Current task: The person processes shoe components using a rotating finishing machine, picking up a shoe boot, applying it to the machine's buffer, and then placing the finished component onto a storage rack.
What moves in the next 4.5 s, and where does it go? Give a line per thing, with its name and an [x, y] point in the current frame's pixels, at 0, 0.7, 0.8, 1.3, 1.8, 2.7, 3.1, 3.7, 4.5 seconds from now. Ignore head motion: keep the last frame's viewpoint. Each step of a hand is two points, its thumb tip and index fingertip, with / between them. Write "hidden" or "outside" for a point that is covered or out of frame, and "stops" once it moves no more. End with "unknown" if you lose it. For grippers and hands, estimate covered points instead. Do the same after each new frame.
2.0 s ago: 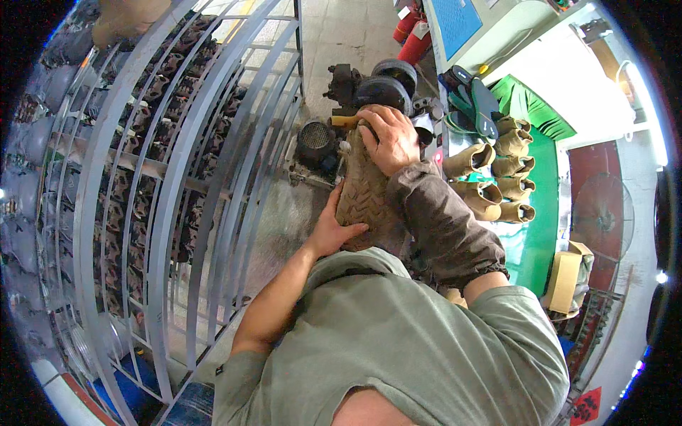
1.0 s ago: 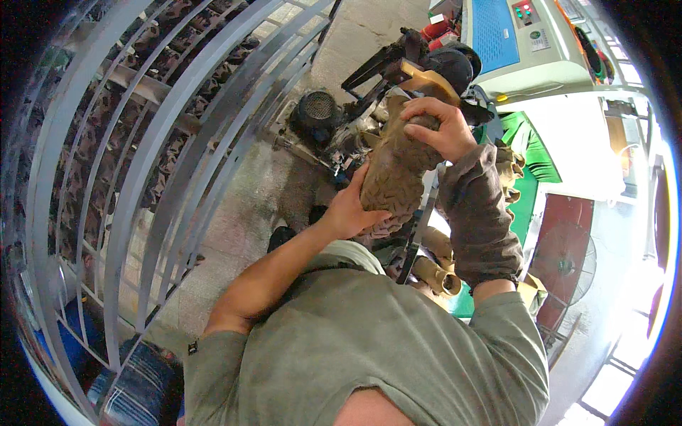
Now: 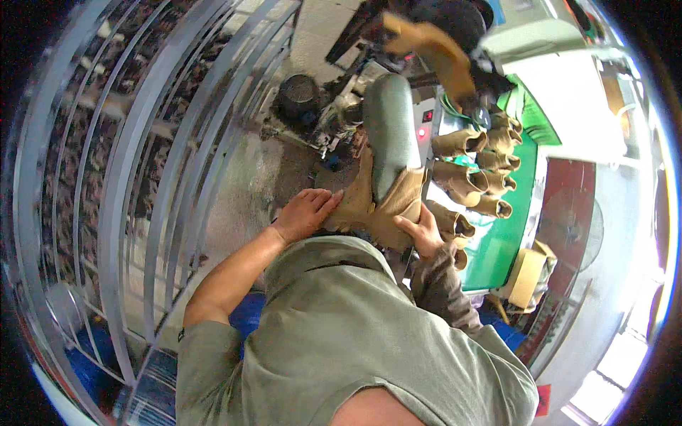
tan suede boot: [375, 208] [408, 162] [380, 134] hidden hidden hidden hidden hidden hidden
tan suede boot: [491, 208] [491, 208] hidden hidden hidden [503, 214] [537, 227] [496, 184] [391, 137]
grey-green shoe last: [390, 130] [368, 161] [263, 239] [226, 408] hidden hidden hidden hidden hidden
left hand: [321, 222]/[340, 192] [385, 208]/[365, 141] [298, 276]/[288, 183] outside/[215, 407] [180, 385]/[174, 381] [330, 192]/[328, 173] [450, 188]/[450, 160] [414, 191]/[418, 174] [373, 194]/[352, 144]
right hand: [394, 219]/[401, 196] [407, 194]/[405, 166] [426, 166]/[425, 126] unknown

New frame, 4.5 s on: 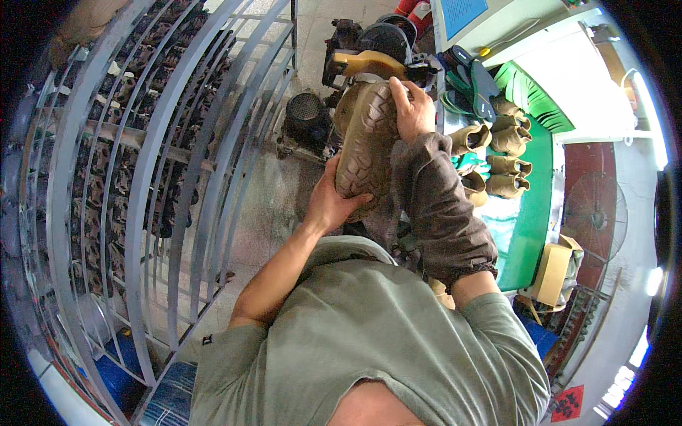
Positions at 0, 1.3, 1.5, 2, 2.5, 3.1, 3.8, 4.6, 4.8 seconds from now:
tan suede boot: [365, 138] [347, 147] [346, 155] [340, 155] [361, 166] [379, 218] [298, 111] [126, 70] [96, 69]
grey-green shoe last: hidden hidden hidden hidden hidden [376, 144] [192, 332] hidden hidden
left hand: [369, 197]/[342, 152] [351, 192]/[344, 151] [348, 194]/[341, 151] [357, 198]/[340, 150] [381, 189]/[354, 149] [342, 197]/[340, 170] [201, 378]/[185, 270] [192, 400]/[190, 402] [258, 267]/[242, 253]
right hand: [391, 80]/[396, 84] [359, 87]/[358, 69] [360, 100]/[360, 74] [349, 132]/[366, 89] [347, 107]/[379, 80] [401, 230]/[414, 201] [368, 126]/[371, 79] [314, 87]/[306, 62] [426, 115]/[426, 101]

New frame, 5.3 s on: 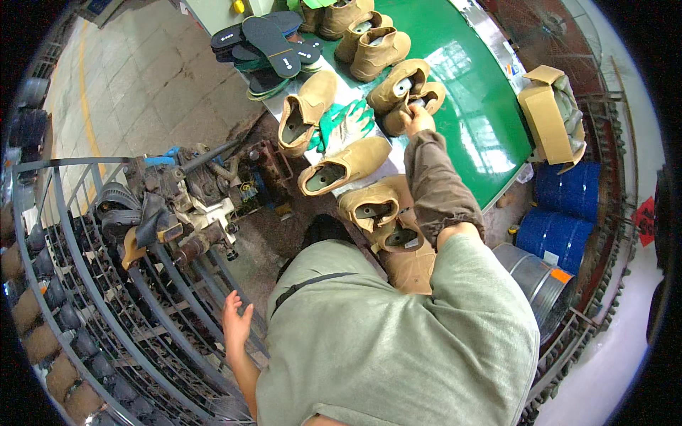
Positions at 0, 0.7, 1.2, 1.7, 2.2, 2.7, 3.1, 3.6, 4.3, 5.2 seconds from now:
tan suede boot: [416, 109] [230, 341] [182, 336] [176, 318] [183, 321] [188, 327] [185, 334] [201, 320] [261, 287] [112, 417]
grey-green shoe last: hidden hidden hidden hidden hidden hidden hidden hidden [208, 235] outside
left hand: [251, 307]/[234, 291] [243, 298]/[259, 250] [245, 322]/[202, 304] [210, 313]/[192, 281] [219, 318]/[195, 286] [227, 318]/[204, 285] [244, 320]/[226, 291] [253, 314]/[231, 281] [263, 304]/[230, 276] outside
right hand: [401, 113]/[407, 110] [295, 179]/[283, 196] [152, 287]/[153, 262] [129, 247]/[128, 227] [143, 261]/[138, 248] [152, 296]/[134, 289] [172, 318]/[145, 310] [154, 279]/[149, 239] [279, 286]/[267, 241] [113, 405]/[94, 395]

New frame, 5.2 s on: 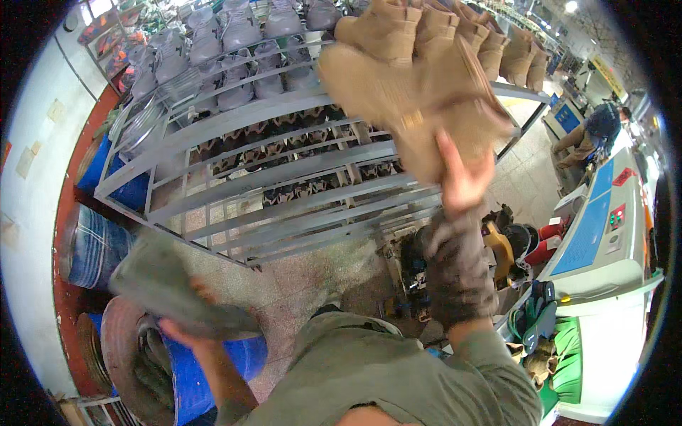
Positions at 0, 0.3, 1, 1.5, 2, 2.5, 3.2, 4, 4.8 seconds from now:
tan suede boot: [416, 101] [342, 25] [342, 48] stops
tan suede boot: hidden hidden [498, 409] [507, 413] [512, 352] [468, 284] [462, 278] [458, 277] [454, 271]
grey-green shoe last: [176, 290] [144, 361] hidden hidden hidden hidden hidden hidden hidden
left hand: [157, 324]/[179, 275] [135, 325]/[139, 317] [358, 307]/[369, 294] [428, 324]/[439, 320] [453, 350]/[476, 337] [418, 320]/[433, 283] [434, 303]/[443, 281] [419, 308]/[438, 278] [424, 302]/[440, 276]
right hand: [445, 137]/[463, 118] [337, 47]/[375, 30] [482, 402]/[491, 406] [504, 415]/[504, 418] [546, 354]/[541, 343] [501, 271]/[496, 270] [490, 239]/[496, 236] [476, 251]/[488, 240] [482, 246]/[488, 244]

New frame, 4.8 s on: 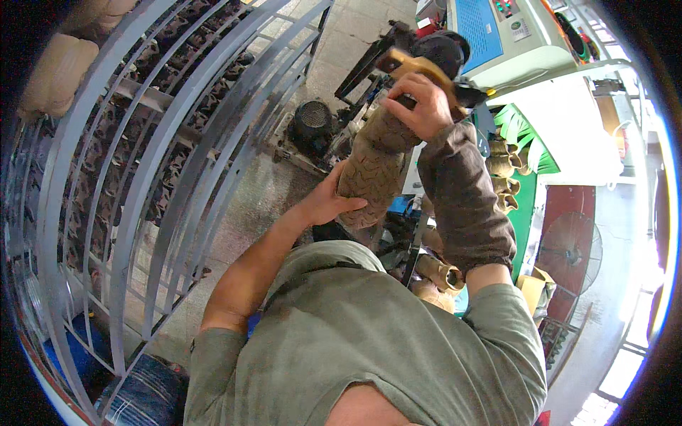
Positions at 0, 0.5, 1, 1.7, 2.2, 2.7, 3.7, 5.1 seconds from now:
tan suede boot: [378, 165] [366, 177] [366, 210] [402, 219] [90, 244] hidden hidden [24, 167]
tan suede boot: [448, 276] [448, 276] [448, 276] hidden hidden hidden [456, 280] [398, 171]
grey-green shoe last: hidden hidden [389, 141] [409, 157] outside hidden hidden hidden
left hand: [366, 203]/[359, 161] [358, 208]/[350, 163] [314, 222]/[326, 200] [409, 156]/[411, 154] outside [172, 372]/[157, 372] [377, 227]/[386, 213] [387, 217]/[366, 166]
right hand: [387, 106]/[392, 99] [373, 121]/[380, 111] [377, 228]/[407, 198] [397, 226]/[398, 210] [190, 175]/[168, 97] unknown

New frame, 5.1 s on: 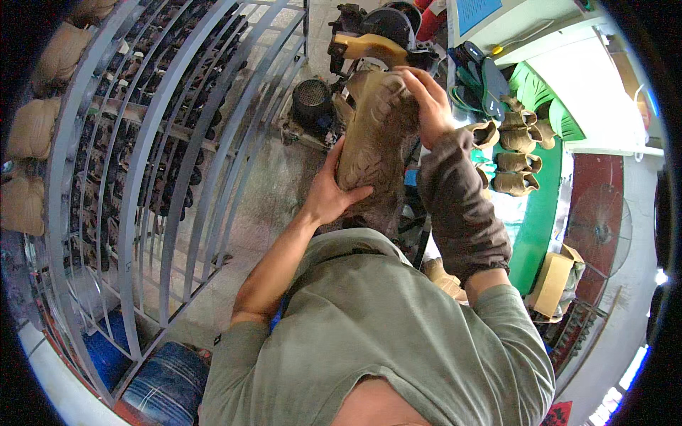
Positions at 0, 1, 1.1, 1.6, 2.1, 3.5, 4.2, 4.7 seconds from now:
tan suede boot: [375, 138] [363, 133] [361, 133] [352, 147] [353, 140] [370, 205] [377, 219] [43, 291]
grey-green shoe last: hidden hidden hidden hidden hidden [382, 123] [358, 152] outside
left hand: [371, 192]/[344, 138] [359, 153]/[353, 126] [357, 154]/[350, 126] [349, 172]/[339, 129] [358, 174]/[350, 129] [323, 212]/[337, 184] [368, 165]/[358, 140] outside
right hand: [406, 74]/[396, 70] [363, 58]/[365, 46] [364, 60]/[364, 50] [351, 86]/[355, 63] [348, 103]/[356, 68] [390, 213]/[399, 187] [382, 210]/[377, 179] [74, 304]/[42, 239]

